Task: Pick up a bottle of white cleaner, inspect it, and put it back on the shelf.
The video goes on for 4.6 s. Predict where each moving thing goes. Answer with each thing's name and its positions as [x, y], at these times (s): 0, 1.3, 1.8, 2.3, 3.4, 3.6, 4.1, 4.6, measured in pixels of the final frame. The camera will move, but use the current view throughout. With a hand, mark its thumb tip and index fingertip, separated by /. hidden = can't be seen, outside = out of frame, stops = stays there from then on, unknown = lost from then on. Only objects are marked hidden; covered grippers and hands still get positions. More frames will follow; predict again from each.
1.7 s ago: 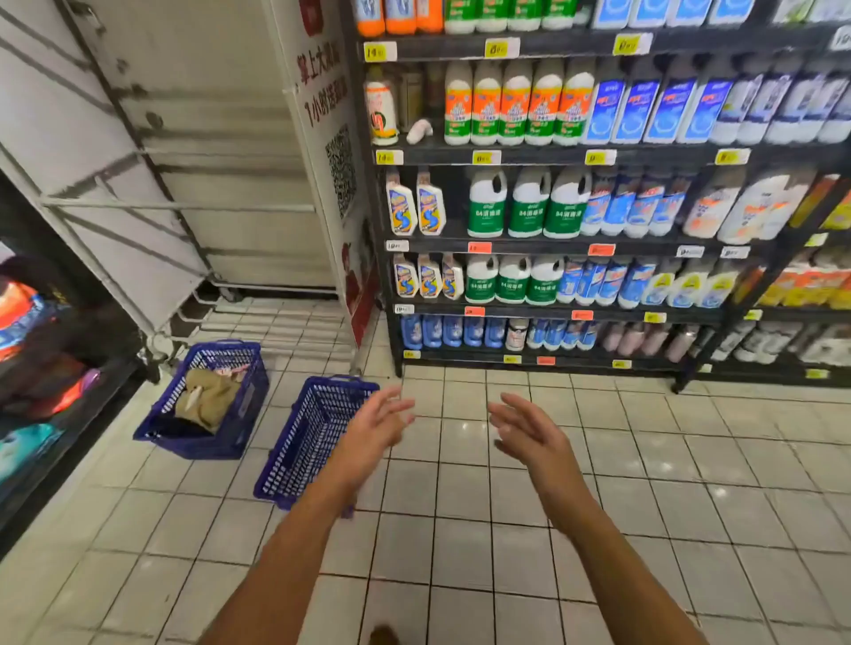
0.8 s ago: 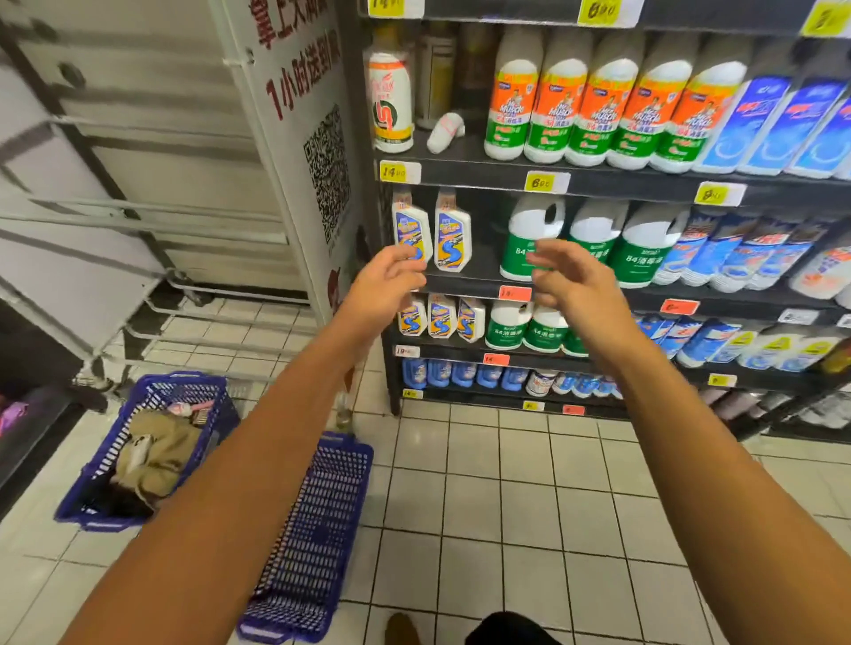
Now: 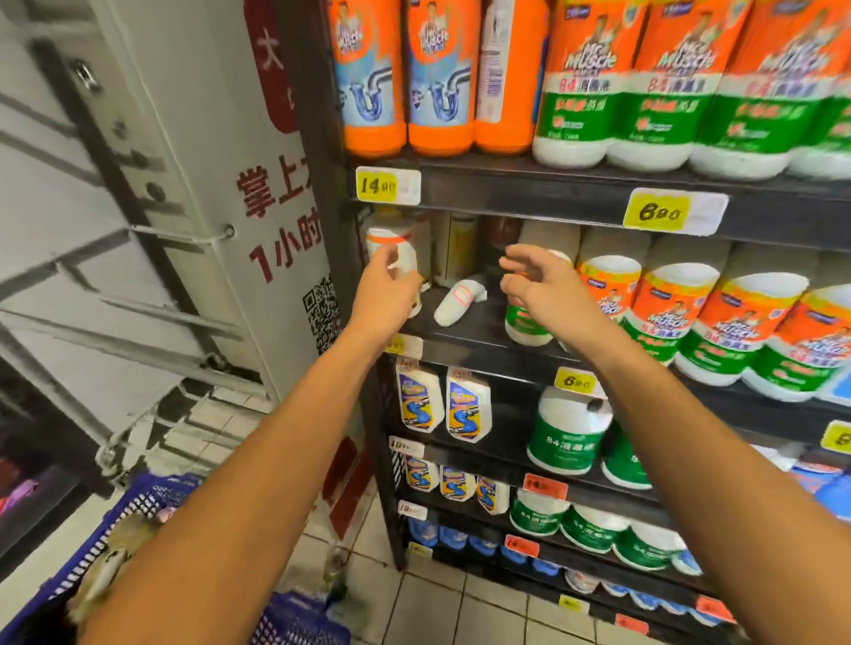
white cleaner bottle with yellow cap: [394, 259] [418, 283] [398, 302] [407, 302] [415, 300] [418, 297] [413, 287] [404, 278]
left hand: [416, 277]/[405, 249] [404, 320]/[400, 309] [394, 325]/[407, 318] [391, 316]/[414, 316] [385, 286]/[419, 309] [370, 284]/[420, 300] [387, 283]/[415, 299] [382, 278]/[404, 291]
right hand: [502, 284]/[501, 253] [409, 260]/[416, 261] [394, 253]/[391, 258] [394, 229]/[387, 237] [401, 214]/[396, 225] [405, 206]/[395, 220] [405, 198]/[394, 205] [392, 191]/[389, 197]

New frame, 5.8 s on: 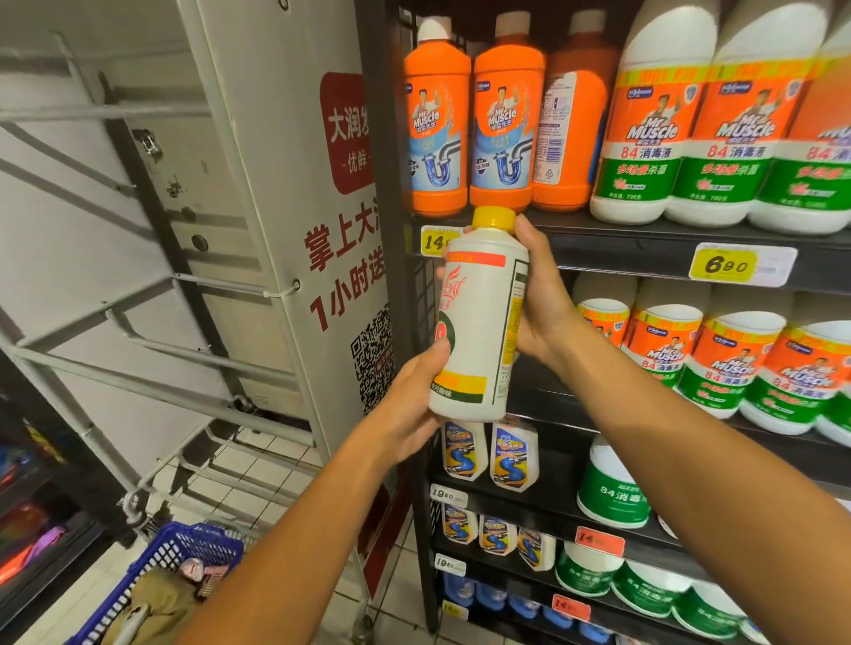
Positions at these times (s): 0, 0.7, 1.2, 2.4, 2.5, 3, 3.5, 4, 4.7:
white cleaner bottle with yellow cap: [479, 319] [473, 311] [458, 297] [468, 243] [478, 250] [480, 271] [465, 274] [474, 283] [465, 345]
left hand: [462, 338]/[482, 340] [487, 351]/[459, 335] [488, 343]/[452, 318] [480, 315]/[461, 241] [492, 324]/[471, 264] [451, 241]/[482, 278] [462, 311]/[473, 300] [463, 333]/[466, 298] [456, 389]/[449, 345]
right hand: [508, 219]/[461, 244] [493, 226]/[476, 232] [462, 267]/[458, 251] [467, 259]/[479, 162] [471, 228]/[481, 170] [480, 186]/[446, 221] [465, 208]/[458, 223] [482, 233]/[464, 219] [458, 342]/[468, 295]

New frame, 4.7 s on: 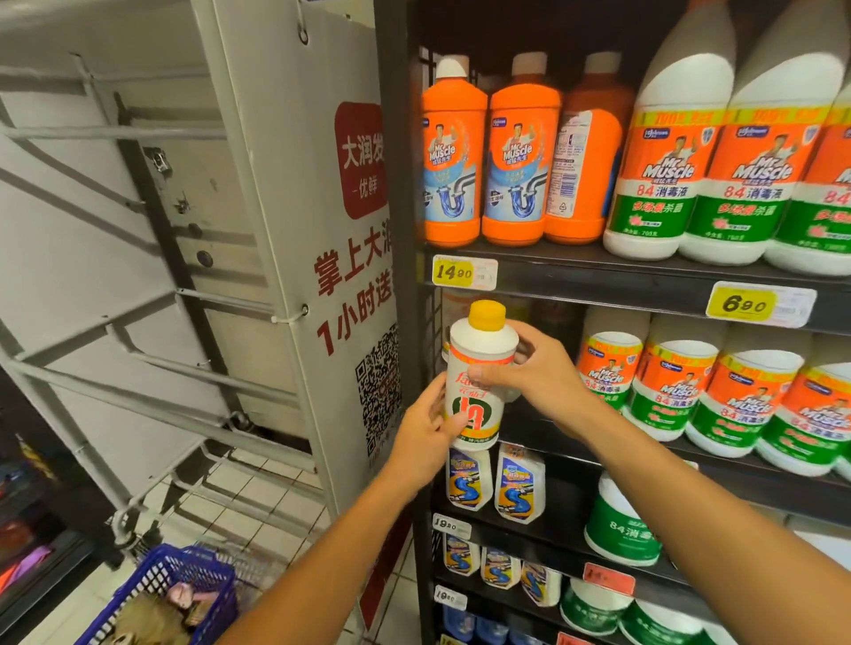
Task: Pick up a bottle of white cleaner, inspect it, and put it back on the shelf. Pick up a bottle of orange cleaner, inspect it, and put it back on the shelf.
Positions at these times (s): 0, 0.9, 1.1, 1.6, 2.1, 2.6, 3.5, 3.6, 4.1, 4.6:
white cleaner bottle with yellow cap: [477, 378] [453, 345] [452, 344] [450, 345] [446, 337] stops
orange drain cleaner bottle: [453, 157] [453, 157] [453, 157] [453, 157] [453, 157] [452, 164] [469, 174] [477, 179] [506, 180] [498, 174]
left hand: [466, 422]/[459, 376] [469, 417]/[449, 371] [467, 408]/[447, 367] [468, 398]/[449, 359] [470, 356]/[464, 320] [407, 197]/[414, 179] [435, 254]/[432, 244] [467, 277]/[453, 262] [498, 287]/[469, 233] [481, 290]/[468, 234]
right hand: [471, 375]/[480, 327] [446, 336]/[456, 327] [441, 335]/[451, 332] [439, 331]/[448, 326] [476, 344]/[476, 316] [455, 94]/[473, 44] [450, 123]/[477, 39] [461, 123]/[481, 44] [503, 114]/[526, 26] [502, 55]/[509, 20]

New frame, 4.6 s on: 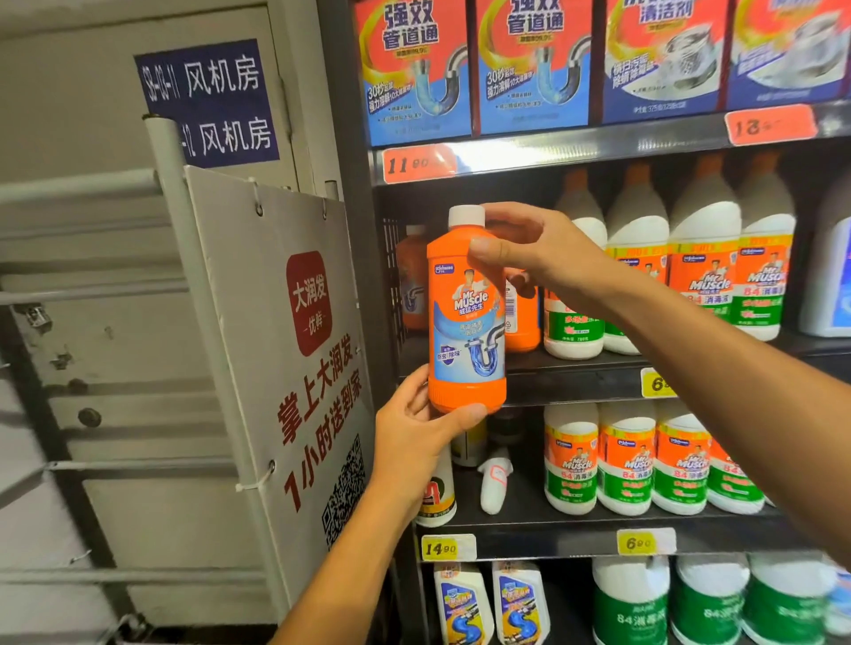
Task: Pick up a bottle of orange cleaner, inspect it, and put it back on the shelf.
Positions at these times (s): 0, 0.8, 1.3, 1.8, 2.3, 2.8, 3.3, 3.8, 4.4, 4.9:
orange drain cleaner bottle: [467, 314] [507, 286] [545, 297] [538, 288] [557, 273] [572, 279] [540, 301] [530, 322] [498, 323] [497, 339]
left hand: [486, 421]/[449, 366] [554, 405]/[483, 342] [594, 392]/[549, 356] [620, 382]/[555, 342] [636, 384]/[559, 331] [639, 372]/[588, 334] [591, 361]/[544, 328] [582, 374]/[544, 346] [557, 375]/[501, 337] [523, 384]/[516, 352]
right hand: [473, 239]/[465, 211] [536, 209]/[522, 166] [597, 187]/[538, 188] [571, 198]/[535, 183] [609, 187]/[559, 181] [610, 178]/[534, 206] [552, 224]/[533, 190] [550, 234]/[501, 241] [518, 239]/[499, 219] [514, 256]/[484, 244]

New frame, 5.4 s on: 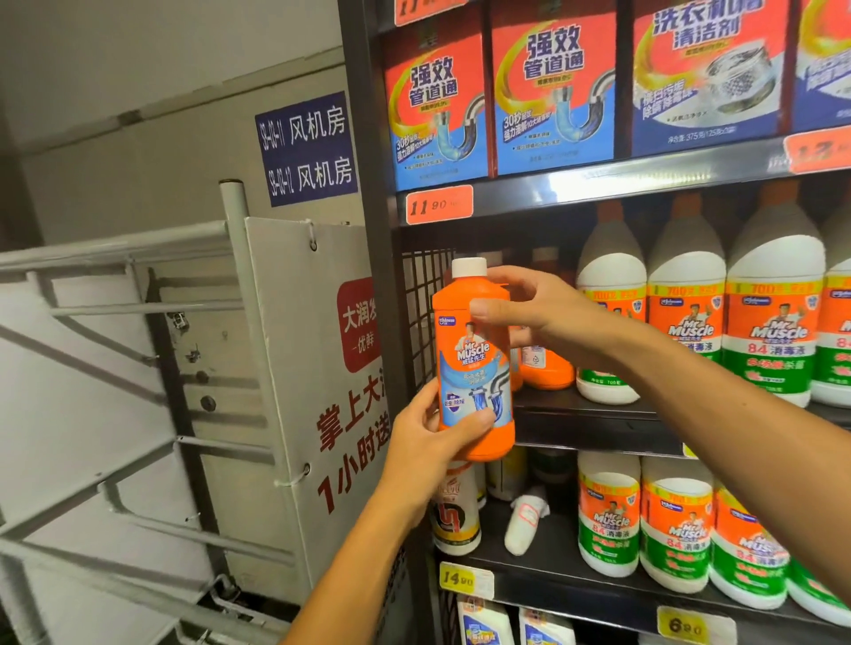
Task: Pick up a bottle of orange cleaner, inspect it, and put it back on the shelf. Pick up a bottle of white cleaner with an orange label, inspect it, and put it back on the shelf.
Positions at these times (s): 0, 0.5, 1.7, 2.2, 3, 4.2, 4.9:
orange drain cleaner bottle: [473, 363] [451, 332] [439, 336] [435, 329] stops
white bottle with orange and green label: [609, 512] [609, 512] [609, 512] [609, 512] [609, 512] outside outside
left hand: [495, 417]/[472, 377] [467, 392]/[432, 342] [453, 395]/[382, 351] [444, 396]/[373, 356] [590, 530]/[553, 478] outside outside
right hand: [470, 308]/[463, 277] [435, 283]/[443, 265] [418, 311]/[444, 272] [439, 317]/[453, 268] [694, 497]/[684, 479] [678, 560]/[635, 567] [662, 527]/[622, 537]

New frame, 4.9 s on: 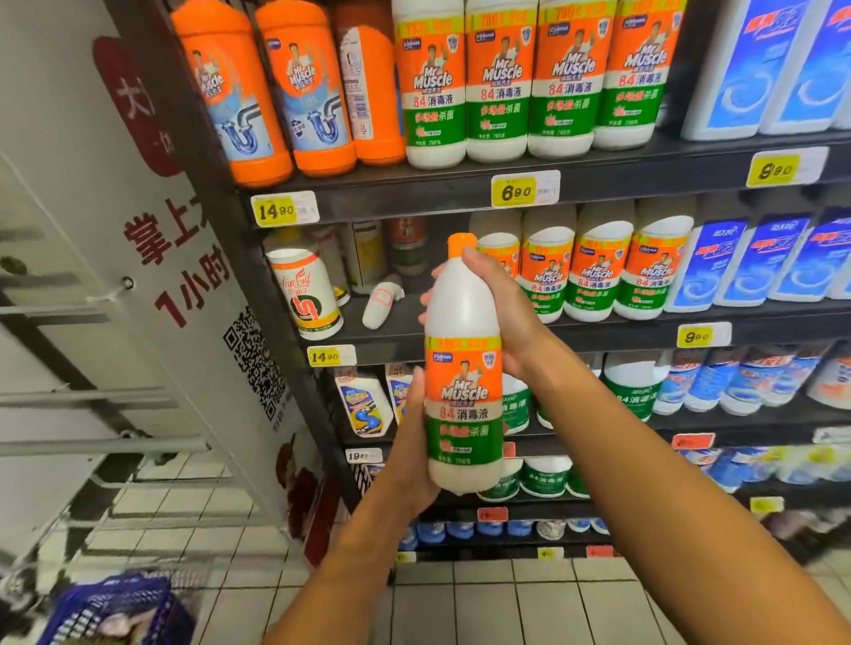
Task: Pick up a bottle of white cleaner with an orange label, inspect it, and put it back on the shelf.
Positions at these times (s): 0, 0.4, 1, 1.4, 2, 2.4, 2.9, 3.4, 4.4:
white bottle with orange and green label: [464, 370] [446, 368] [421, 391] [430, 362] [487, 375] [501, 333] [526, 348] [527, 335] [504, 280]
left hand: [423, 370]/[478, 379] [392, 369]/[455, 383] [365, 393]/[423, 406] [382, 367]/[427, 375] [473, 389]/[541, 426] [463, 344]/[511, 356] [513, 363]/[567, 381] [494, 329]/[540, 350] [523, 341]/[503, 269]
right hand: [457, 254]/[434, 276] [429, 244]/[408, 276] [394, 255]/[383, 281] [396, 235]/[409, 263] [477, 201]/[444, 251] [510, 182]/[491, 227] [522, 193]/[490, 231] [515, 211]/[502, 222] [488, 293]/[506, 199]

